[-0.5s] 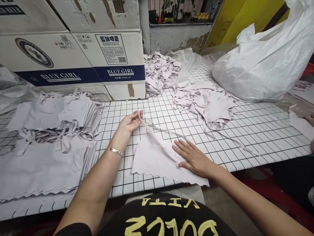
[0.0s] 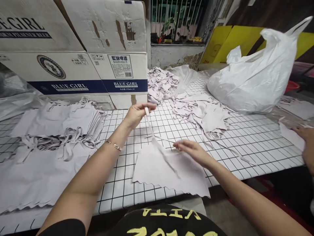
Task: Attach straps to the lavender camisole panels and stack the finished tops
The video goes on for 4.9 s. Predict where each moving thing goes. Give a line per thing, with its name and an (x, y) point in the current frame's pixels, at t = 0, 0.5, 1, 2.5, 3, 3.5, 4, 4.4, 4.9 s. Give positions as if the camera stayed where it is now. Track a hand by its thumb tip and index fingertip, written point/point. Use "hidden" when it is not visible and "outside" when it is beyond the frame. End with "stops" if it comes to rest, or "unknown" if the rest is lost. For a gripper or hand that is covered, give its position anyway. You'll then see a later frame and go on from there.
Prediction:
lavender camisole top: (169, 170) (167, 170) (164, 169) (163, 169) (163, 171) (163, 170) (163, 171) (161, 169) (155, 169)
left hand: (150, 110)/(151, 105) (157, 130)/(164, 127) (158, 161)/(153, 159) (153, 156)/(152, 157) (154, 157)/(153, 159) (153, 156)/(153, 157) (154, 157)/(153, 158) (141, 163)/(133, 150) (191, 211)/(196, 185)
right hand: (178, 148)/(172, 146) (162, 138)/(163, 138) (167, 146)/(170, 147) (155, 153)/(158, 154) (154, 153)/(158, 155) (157, 153)/(160, 155) (155, 154)/(158, 156) (171, 154)/(173, 148) (157, 136)/(158, 132)

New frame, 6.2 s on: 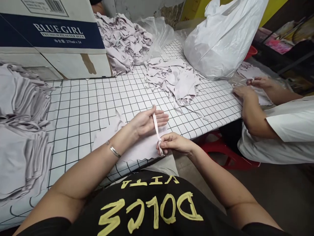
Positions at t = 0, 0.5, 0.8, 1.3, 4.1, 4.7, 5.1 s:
lavender camisole top: (133, 141) (135, 143) (134, 143) (133, 145) outside stops
lavender camisole top: hidden hidden hidden hidden (181, 85) (178, 86) (143, 80)
left hand: (158, 110)/(163, 116) (148, 136)/(144, 134) (144, 134)/(142, 136) (144, 132)/(143, 135) unknown
right hand: (160, 145)/(159, 147) (162, 121)/(162, 120) (151, 124)/(153, 120) (146, 129)/(150, 123) (171, 95)/(173, 95) (176, 80)/(179, 74) (166, 90)/(169, 85)

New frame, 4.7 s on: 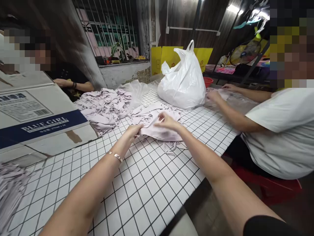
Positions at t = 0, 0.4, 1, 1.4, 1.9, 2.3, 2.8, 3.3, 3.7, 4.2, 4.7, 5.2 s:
lavender camisole top: (159, 130) (116, 150) (108, 213) (113, 205) (93, 218) (70, 173) (85, 149) (108, 191) (107, 190) (107, 169) (110, 199) (77, 147)
left hand: (145, 125)/(142, 128) (78, 129)/(75, 134) (70, 219)/(67, 226) (102, 214)/(95, 212) (77, 203)/(78, 192) (90, 199)/(81, 193) (36, 171)/(33, 165) (86, 217)/(82, 218) (67, 197)/(63, 197) (40, 192)/(42, 184) (81, 179)/(76, 174) (54, 122)/(53, 123)
right hand: (156, 126)/(157, 119) (143, 149)/(145, 142) (142, 188)/(148, 184) (132, 209)/(133, 193) (94, 182)/(96, 193) (65, 155)/(66, 146) (120, 127)/(119, 127) (136, 173)/(129, 171) (131, 169)/(134, 158) (155, 154)/(149, 147) (136, 199)/(141, 183) (89, 186)/(108, 175)

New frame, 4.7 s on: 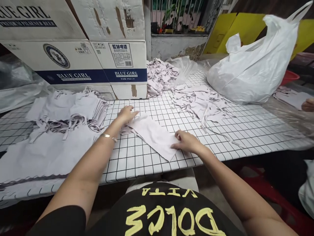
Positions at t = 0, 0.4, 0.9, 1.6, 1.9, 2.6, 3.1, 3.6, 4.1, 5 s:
lavender camisole top: (155, 136) (153, 92) (163, 137) (163, 144) (162, 144) (168, 142) (165, 144) (163, 144) (160, 145) (160, 145)
left hand: (140, 117)/(136, 114) (138, 72)/(135, 73) (190, 136)/(188, 139) (153, 113)/(150, 111) (149, 107)/(151, 102) (162, 116)/(168, 110) (158, 114)/(165, 109) (153, 113)/(159, 102) (145, 140)/(143, 141) (148, 138)/(145, 141)
right hand: (172, 143)/(177, 137) (169, 111)/(174, 113) (140, 164)/(136, 154) (169, 168)/(166, 147) (178, 168)/(177, 147) (169, 112)/(165, 113) (166, 113)/(161, 115) (153, 127)/(156, 127) (151, 125)/(153, 124) (146, 138)/(150, 134)

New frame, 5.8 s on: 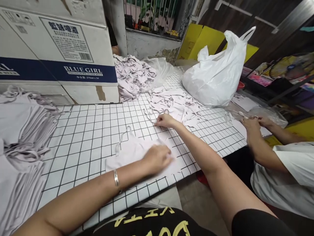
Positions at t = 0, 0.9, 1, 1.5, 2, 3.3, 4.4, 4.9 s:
lavender camisole top: (142, 156) (172, 162) (175, 166) (159, 167) (148, 167) (142, 163) (176, 171) hidden
left hand: (168, 151)/(166, 149) (172, 110)/(173, 107) (172, 120)/(176, 117) (157, 146)/(152, 143) (149, 155)/(146, 158) (134, 152)/(133, 150) (150, 184)/(139, 165) (92, 216)/(106, 205)
right hand: (155, 124)/(160, 123) (175, 132)/(170, 130) (180, 129)/(174, 128) (170, 136)/(169, 135) (155, 141)/(157, 139) (158, 142)/(162, 142) (196, 157)/(200, 160) unknown

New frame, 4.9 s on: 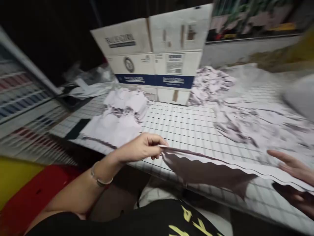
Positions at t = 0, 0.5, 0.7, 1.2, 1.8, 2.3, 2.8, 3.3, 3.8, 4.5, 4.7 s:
lavender camisole top: (211, 172) (79, 92) (65, 116) (88, 122) hidden hidden (116, 123) stops
lavender camisole top: hidden hidden hidden hidden (221, 117) (236, 116) (224, 127) (199, 127) (217, 116) (204, 119) (197, 118)
left hand: (159, 153)/(164, 155) (45, 91)/(55, 94) (70, 121)/(68, 124) unknown

